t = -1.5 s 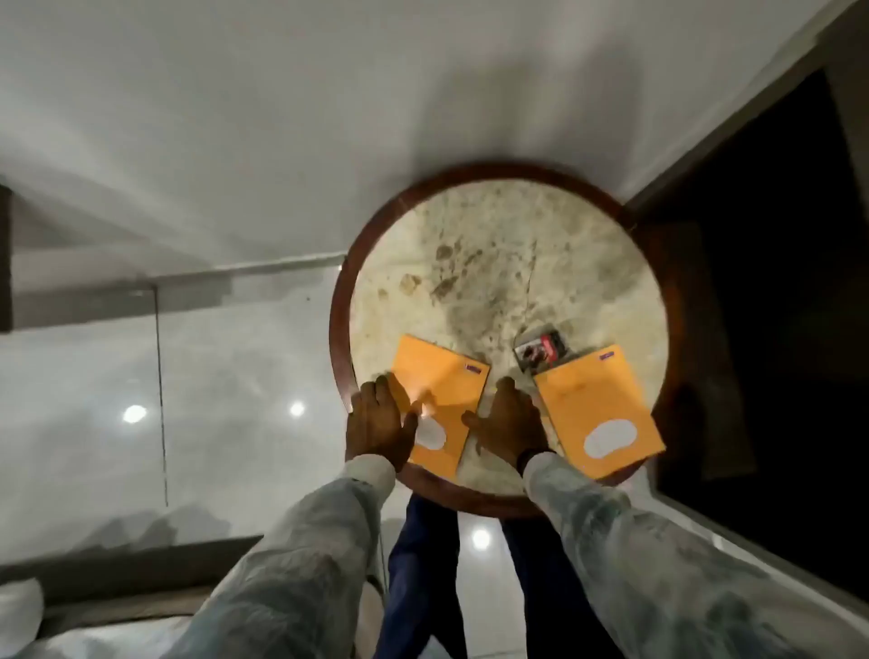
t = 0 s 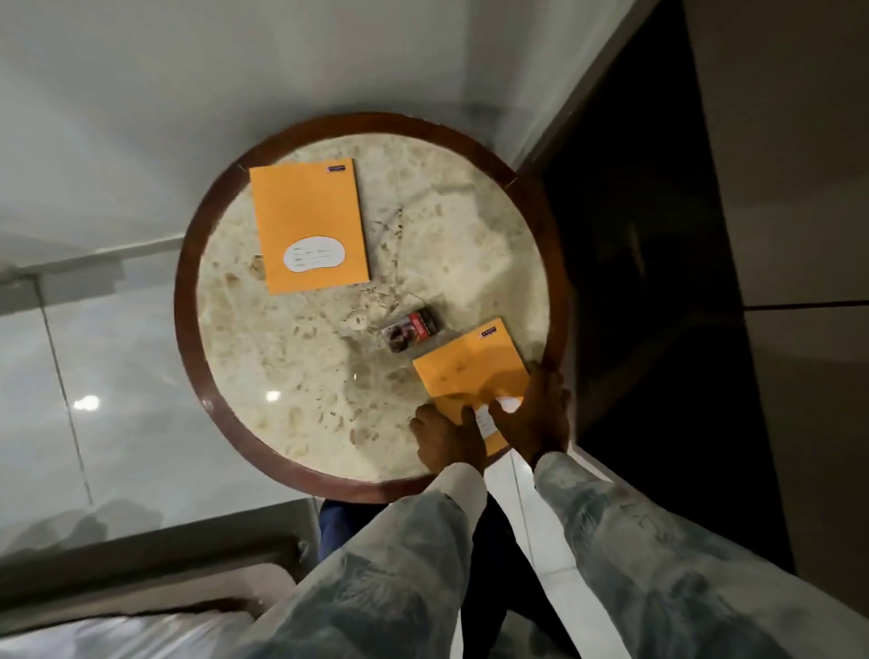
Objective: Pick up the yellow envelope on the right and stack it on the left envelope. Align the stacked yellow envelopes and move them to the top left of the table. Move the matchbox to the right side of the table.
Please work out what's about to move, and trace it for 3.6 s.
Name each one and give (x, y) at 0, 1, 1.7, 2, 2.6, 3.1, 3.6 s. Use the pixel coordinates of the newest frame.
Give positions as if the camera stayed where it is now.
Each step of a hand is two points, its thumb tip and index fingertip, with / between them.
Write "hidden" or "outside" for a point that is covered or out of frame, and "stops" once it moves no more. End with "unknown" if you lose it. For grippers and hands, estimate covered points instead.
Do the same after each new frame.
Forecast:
yellow envelope with white label: (308, 226) hidden (288, 164) hidden hidden hidden hidden
yellow envelope with white label: (479, 389) (295, 214) (269, 175) (286, 182) (291, 196) (304, 199) (304, 198)
small red and black matchbox: (410, 330) (410, 330) (410, 330) (410, 330) (410, 330) (412, 325) (459, 261)
left hand: (466, 406)/(438, 415) (291, 224)/(259, 227) (276, 211)/(240, 193) (289, 209)/(254, 188) (329, 205)/(301, 162) (342, 218)/(310, 174) (343, 219)/(311, 176)
right hand: (484, 402)/(533, 364) (333, 244)/(363, 233) (318, 188)/(337, 172) (332, 181)/(352, 169) (389, 280)/(418, 253) (399, 301)/(437, 291) (422, 267)/(469, 247)

